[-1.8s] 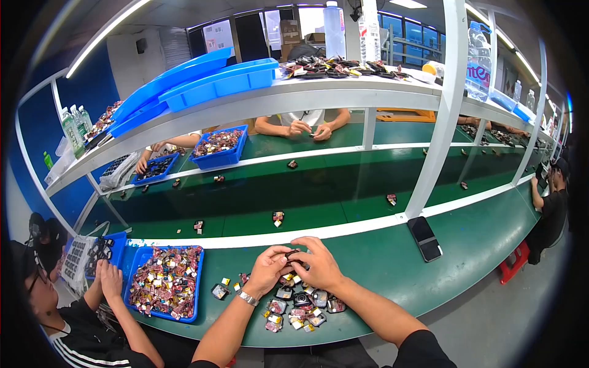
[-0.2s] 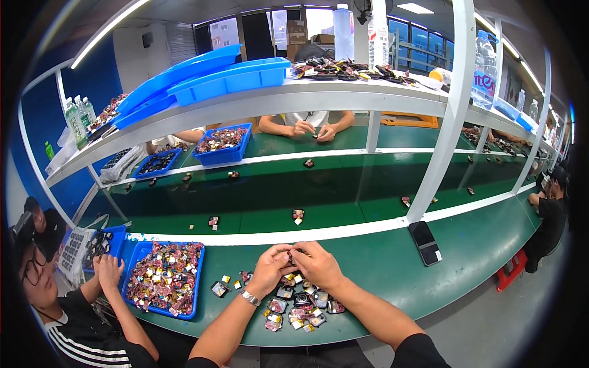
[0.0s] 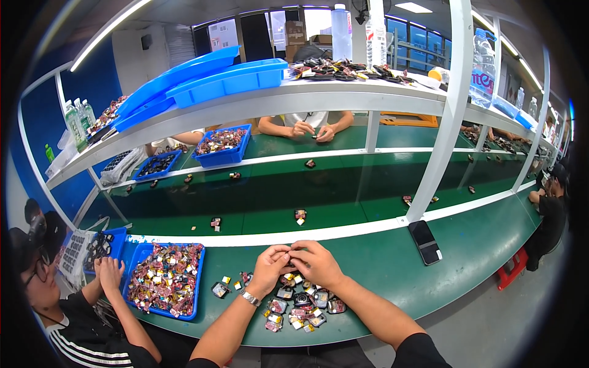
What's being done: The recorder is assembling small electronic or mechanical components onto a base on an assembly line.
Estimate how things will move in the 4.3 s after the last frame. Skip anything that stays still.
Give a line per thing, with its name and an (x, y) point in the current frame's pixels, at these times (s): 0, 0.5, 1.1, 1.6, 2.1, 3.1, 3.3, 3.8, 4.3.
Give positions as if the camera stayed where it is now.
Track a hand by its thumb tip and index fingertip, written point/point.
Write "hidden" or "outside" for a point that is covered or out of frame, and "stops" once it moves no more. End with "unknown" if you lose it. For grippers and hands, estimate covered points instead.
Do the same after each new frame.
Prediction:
small black casing with circuit board: (291, 257) (306, 252) (362, 227) (406, 203) stops
small black casing with circuit board: (300, 216) (300, 216) (300, 216) (281, 246) (269, 271) (284, 268) (293, 266) (301, 262) (308, 259)
left hand: (287, 255)/(290, 250) (293, 262)/(293, 251) (283, 255)/(286, 249) (274, 245)/(283, 245) (285, 253)/(293, 245) (293, 264)/(298, 253) (290, 260)/(296, 251) stops
right hand: (296, 260)/(293, 253) (297, 257)/(297, 248) (336, 201)/(345, 197) (304, 246)/(305, 230) (301, 262)/(299, 256) (300, 267)/(298, 264) (299, 265)/(298, 261) (295, 264)/(293, 257) (296, 264)/(293, 258)

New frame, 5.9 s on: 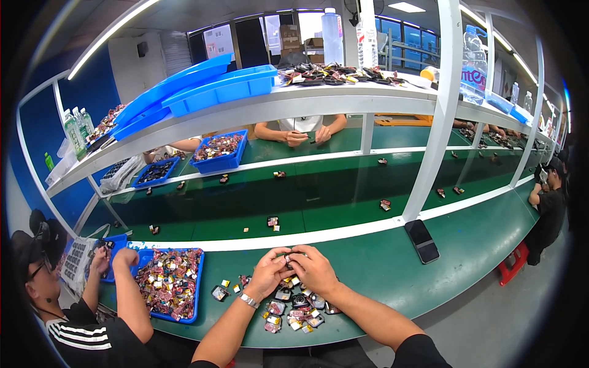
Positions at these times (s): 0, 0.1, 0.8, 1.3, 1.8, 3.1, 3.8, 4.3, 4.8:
small black casing with circuit board: (288, 260) (289, 261) (293, 262) (298, 259) (299, 255) (335, 215) stops
small black casing with circuit board: (273, 223) (273, 223) (273, 223) (273, 223) (273, 223) (270, 271) (275, 264) (285, 262) (287, 266)

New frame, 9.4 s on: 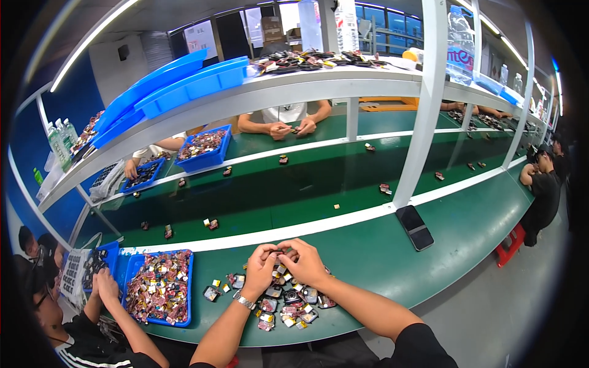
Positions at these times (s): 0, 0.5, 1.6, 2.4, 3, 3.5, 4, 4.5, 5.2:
small black casing with circuit board: (282, 252) (309, 211) (329, 208) stops
small black casing with circuit board: (212, 224) (212, 224) (263, 244) (276, 253) (275, 252) (272, 254) (269, 255) (276, 258) (276, 258)
left hand: (274, 254)/(277, 248) (266, 247)/(268, 246) (259, 246)/(262, 245) (271, 252)/(278, 244) (276, 256)/(279, 242) (270, 259)/(271, 245) (277, 258)/(279, 242) (281, 261)/(285, 246) (275, 257)/(280, 249)
right hand: (283, 256)/(282, 246) (312, 205)/(316, 204) (282, 250)/(278, 224) (277, 260)/(283, 252) (284, 253)/(281, 247) (280, 258)/(278, 255) (288, 256)/(284, 251) (288, 259)/(287, 255) (285, 262)/(283, 257)

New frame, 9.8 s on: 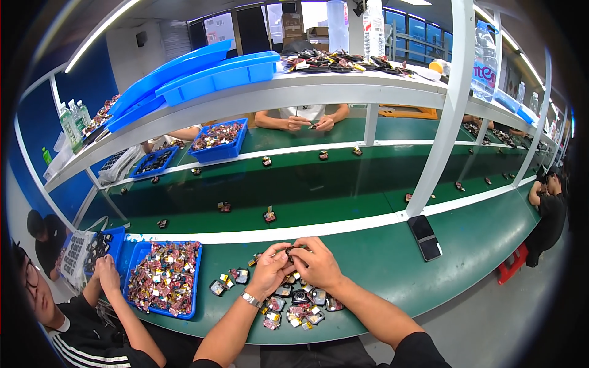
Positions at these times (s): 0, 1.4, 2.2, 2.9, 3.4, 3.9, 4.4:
small black casing with circuit board: (292, 253) (292, 254) (294, 253) (294, 252) (293, 252) (294, 250) (344, 150)
right hand: (297, 258)/(295, 253) (298, 260)/(297, 256) (295, 262)/(292, 256) (298, 257)/(295, 251) (298, 257)/(295, 251) (300, 258)/(297, 252) (347, 149)/(347, 148)

